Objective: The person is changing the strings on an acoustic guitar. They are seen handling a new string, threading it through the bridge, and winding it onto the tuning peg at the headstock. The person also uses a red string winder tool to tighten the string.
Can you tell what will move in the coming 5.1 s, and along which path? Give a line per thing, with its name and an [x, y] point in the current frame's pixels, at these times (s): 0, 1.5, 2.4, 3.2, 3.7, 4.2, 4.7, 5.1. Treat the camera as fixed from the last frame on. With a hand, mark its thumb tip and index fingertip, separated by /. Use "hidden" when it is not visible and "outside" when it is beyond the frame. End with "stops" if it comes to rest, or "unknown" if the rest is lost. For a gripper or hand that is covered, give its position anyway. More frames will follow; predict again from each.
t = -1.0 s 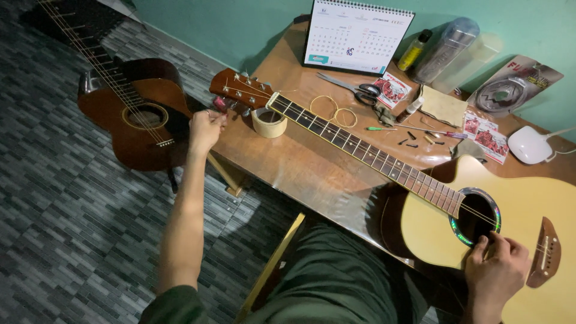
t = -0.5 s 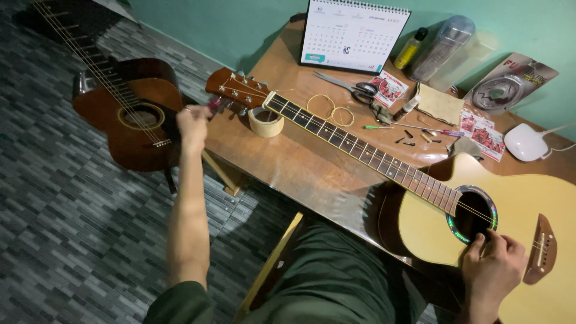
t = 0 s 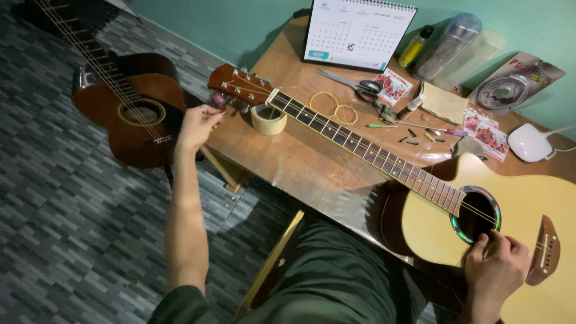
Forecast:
left hand: [217, 116]/[219, 118] [205, 106]/[204, 104] [219, 113]/[221, 115] [212, 108]/[214, 108] [207, 105]/[209, 106] [212, 107]/[216, 111] [206, 100]/[211, 104] [204, 98]/[207, 104]

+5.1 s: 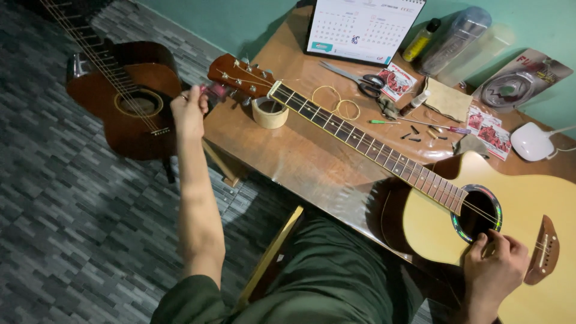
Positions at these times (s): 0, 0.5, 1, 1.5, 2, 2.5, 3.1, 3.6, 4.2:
red string winder: [215, 91] [217, 94] [216, 94] [220, 121] [328, 153] [333, 153] [315, 185] [315, 185] hidden
left hand: [201, 90]/[205, 96] [207, 94]/[213, 97] [213, 106]/[217, 109] [217, 125]/[222, 127] [335, 158]/[334, 164] [336, 172]/[340, 159] [232, 110]/[236, 111] [228, 65]/[226, 66] [224, 67]/[225, 63]
right hand: [486, 235]/[491, 231] [486, 235]/[491, 230] [486, 235]/[491, 230] [486, 235]/[492, 231] [486, 237]/[491, 233] [463, 187]/[466, 180] [251, 88]/[250, 82] [241, 83]/[245, 69] [222, 74]/[227, 76]

